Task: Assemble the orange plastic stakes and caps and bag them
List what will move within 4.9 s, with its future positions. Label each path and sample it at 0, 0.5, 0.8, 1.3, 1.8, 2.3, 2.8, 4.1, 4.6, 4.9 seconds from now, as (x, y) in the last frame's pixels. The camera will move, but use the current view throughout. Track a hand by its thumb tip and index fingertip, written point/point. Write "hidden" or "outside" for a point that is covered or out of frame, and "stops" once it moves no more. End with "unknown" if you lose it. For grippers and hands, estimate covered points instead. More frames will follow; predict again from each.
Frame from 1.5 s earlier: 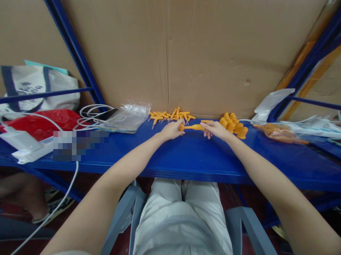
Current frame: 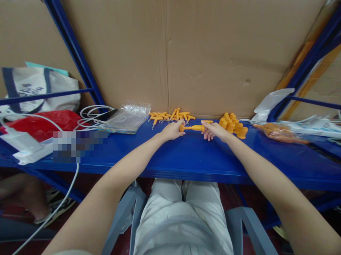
orange T-handle stake with metal spiral: (185, 128) (186, 126) (198, 116) (198, 121) stops
orange plastic tube cap: (199, 128) (200, 124) (210, 118) (205, 125) stops
orange T-handle stake with metal spiral: hidden hidden hidden hidden hidden hidden hidden (175, 121) (166, 110) (169, 113)
left hand: (183, 134)/(184, 126) (184, 131)/(185, 120) (183, 128)/(183, 118) (183, 131)/(182, 127) (179, 128)/(178, 124) (172, 126)/(170, 124) (172, 126)/(170, 125) (174, 125)/(174, 128) (163, 112)/(166, 113) (169, 114)/(170, 113)
right hand: (199, 120)/(202, 132) (201, 122)/(202, 123) (206, 118)/(208, 116) (205, 129)/(204, 125) (218, 121)/(218, 116) (220, 124)/(221, 122) (220, 125)/(220, 122) stops

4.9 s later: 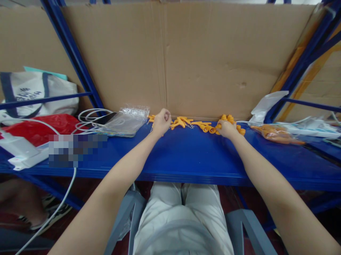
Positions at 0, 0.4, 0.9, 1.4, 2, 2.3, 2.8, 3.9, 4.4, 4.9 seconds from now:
orange T-handle stake with metal spiral: (167, 115) (179, 124) (184, 136) (180, 135) (183, 134) (183, 134) (183, 134) (184, 130) stops
orange plastic tube cap: (218, 127) (219, 121) (204, 133) (204, 131) (202, 130) (201, 131) (203, 133) (198, 130) stops
left hand: (167, 117)/(169, 116) (182, 124)/(178, 128) (182, 134)/(184, 130) (175, 134)/(177, 131) (179, 133)/(181, 134) (179, 137)/(180, 133) (178, 136)/(179, 134) (181, 132)/(181, 127) stops
right hand: (218, 127)/(216, 124) (215, 121)/(214, 117) (200, 137)/(204, 137) (201, 134)/(203, 136) (200, 135)/(201, 134) (200, 135)/(200, 132) (203, 136)/(202, 132) (199, 133)/(198, 128) (198, 129)/(201, 126) (197, 124)/(202, 132)

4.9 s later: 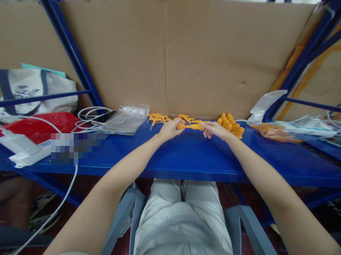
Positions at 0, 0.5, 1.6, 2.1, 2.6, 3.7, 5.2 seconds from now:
orange T-handle stake with metal spiral: (184, 127) (184, 126) (185, 125) (188, 120) (198, 117) (195, 121) (196, 120)
orange plastic tube cap: (197, 127) (198, 125) (198, 124) (200, 121) (208, 122) (203, 125) (201, 126)
left hand: (182, 129)/(182, 123) (183, 128)/(183, 123) (184, 127)/(184, 122) (183, 125)/(183, 114) (182, 127)/(184, 124) (183, 127)/(184, 128) (179, 120)/(181, 120)
right hand: (197, 123)/(202, 130) (199, 119)/(202, 132) (198, 120)/(197, 126) (201, 119)/(202, 119) (205, 123)/(204, 119) (201, 127)/(199, 118) (199, 134)/(196, 125)

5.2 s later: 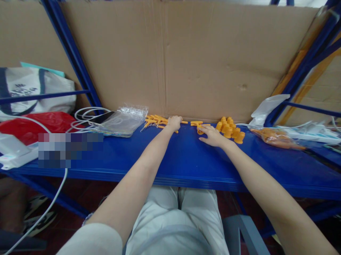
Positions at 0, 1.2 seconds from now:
left hand: (178, 122)/(181, 122) (187, 126)/(186, 129)

